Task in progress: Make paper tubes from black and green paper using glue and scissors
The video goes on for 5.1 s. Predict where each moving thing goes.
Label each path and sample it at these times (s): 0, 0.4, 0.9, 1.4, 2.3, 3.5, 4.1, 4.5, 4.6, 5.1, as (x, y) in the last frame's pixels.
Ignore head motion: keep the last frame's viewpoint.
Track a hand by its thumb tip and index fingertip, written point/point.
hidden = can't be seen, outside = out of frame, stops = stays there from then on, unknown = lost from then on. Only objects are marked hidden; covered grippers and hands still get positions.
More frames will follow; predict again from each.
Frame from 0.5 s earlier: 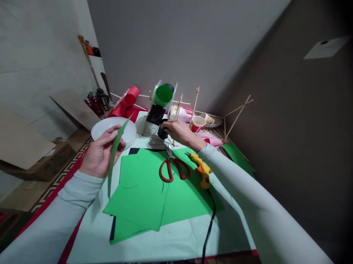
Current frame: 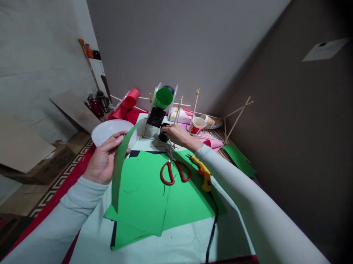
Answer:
green paper strip: (119, 161) (122, 162) (127, 165) (130, 169) (150, 177) (179, 171) (176, 164) (167, 163) (166, 162) (185, 190)
black paper tube: (165, 134) (165, 136) (166, 134) (181, 126) (183, 135) stops
left hand: (125, 138)/(126, 133) (127, 139)/(127, 134) (133, 144)/(133, 139) (136, 149)/(136, 143) (153, 154)/(148, 146) (151, 170)/(152, 172) (164, 167)/(162, 153) (170, 171)/(162, 149) (172, 172)/(167, 156) (175, 185)/(187, 172)

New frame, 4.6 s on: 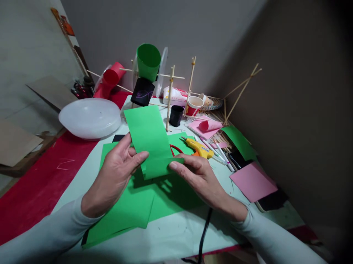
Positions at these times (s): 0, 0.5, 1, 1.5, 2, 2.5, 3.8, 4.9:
green paper strip: (149, 142) (173, 174) (168, 170) (160, 163) (168, 170) (165, 181) (165, 175) (156, 167)
left hand: (156, 154)/(151, 135) (160, 170)/(175, 153) (151, 166)/(169, 155) (166, 167)/(173, 157) (167, 171)/(169, 169) (165, 172)/(166, 174) (158, 167)/(161, 179) (155, 167)/(154, 168)
right hand: (169, 164)/(183, 178) (170, 165)/(176, 170) (174, 161)/(172, 155) (176, 164)/(175, 154) (167, 168)/(163, 170) (174, 170)/(157, 169) (166, 178)/(162, 171) (189, 149)/(179, 146)

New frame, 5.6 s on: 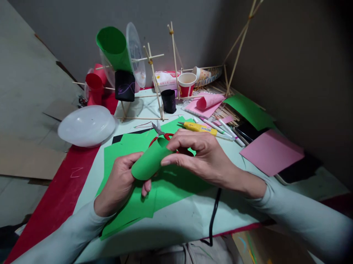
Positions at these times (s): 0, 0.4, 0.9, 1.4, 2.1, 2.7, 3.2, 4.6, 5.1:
green paper strip: (150, 159) (150, 160) (145, 159) (142, 155) (160, 168) (160, 162) (160, 161) (144, 150) (144, 148)
left hand: (155, 163)/(154, 172) (153, 161)/(152, 166) (135, 156)/(140, 155) (141, 156)/(142, 160) (141, 161)/(148, 168) (140, 157)/(131, 181) (141, 159)/(135, 178) (152, 157)/(143, 164) (151, 161)/(139, 170)
right hand: (158, 165)/(166, 159) (159, 165)/(168, 166) (159, 165)/(165, 169) (163, 149)/(160, 150) (163, 164)/(157, 163) (166, 156)/(161, 152) (165, 155)/(160, 153) (174, 132)/(170, 134) (163, 164)/(159, 157)

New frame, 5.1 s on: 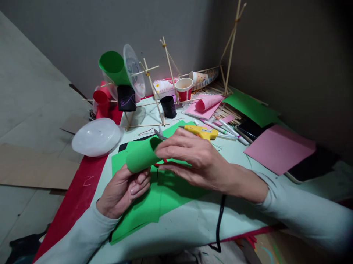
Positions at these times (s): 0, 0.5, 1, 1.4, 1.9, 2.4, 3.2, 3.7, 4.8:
green paper strip: (143, 154) (159, 142) (155, 152) (153, 156) (150, 156) (149, 156) (150, 157) (154, 154) (152, 152)
left hand: (152, 166)/(142, 175) (139, 151)/(141, 158) (151, 164)/(152, 169) (149, 163)/(156, 177) (147, 164)/(156, 174) (145, 167)/(152, 177) (138, 162)/(139, 183) (143, 160)/(143, 163) (149, 157)/(145, 164)
right hand: (161, 167)/(157, 162) (162, 141)/(181, 154) (160, 148)/(177, 158) (158, 153)/(178, 165) (154, 161)/(169, 170) (154, 161)/(166, 171) (154, 162)/(164, 164) (153, 158)/(164, 164) (158, 155)/(165, 152)

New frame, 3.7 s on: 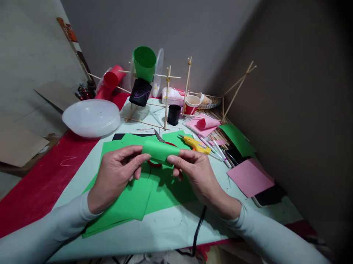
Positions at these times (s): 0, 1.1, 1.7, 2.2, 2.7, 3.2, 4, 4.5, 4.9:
green paper strip: (161, 153) (159, 150) (161, 148) (161, 149) (160, 148) (162, 152) (149, 171) (166, 182) (166, 193)
left hand: (148, 155)/(147, 158) (153, 154)/(146, 159) (161, 155)/(143, 157) (157, 152)/(143, 159) (160, 162)/(151, 147) (153, 157)/(153, 161) (148, 178)/(150, 182) (162, 200)/(168, 209) (140, 195)/(142, 180)
right hand: (164, 156)/(168, 164) (168, 154)/(170, 154) (173, 150)/(172, 165) (174, 151)/(177, 168) (170, 155)/(175, 166) (165, 158)/(169, 167) (162, 179)/(154, 151) (163, 206)/(166, 201) (168, 200)/(183, 210)

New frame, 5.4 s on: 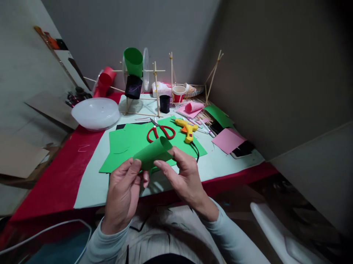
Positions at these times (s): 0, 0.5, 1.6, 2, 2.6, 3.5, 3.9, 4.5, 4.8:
green paper strip: (153, 154) (152, 159) (159, 167) (159, 168) (159, 162) (156, 161) stops
left hand: (147, 160)/(143, 163) (142, 166)/(142, 167) (156, 172)/(151, 174) (159, 170)/(154, 174) (156, 163)/(151, 165) (142, 162)/(142, 171) (142, 164)/(142, 174) (141, 167)/(142, 173) (144, 165)/(145, 173)
right hand: (155, 161)/(164, 166) (155, 163)/(161, 158) (175, 171)/(166, 168) (173, 177)/(166, 167) (178, 179)/(173, 170) (173, 170)/(168, 171) (177, 168)/(171, 170) (167, 166)/(163, 159) (173, 161)/(171, 152)

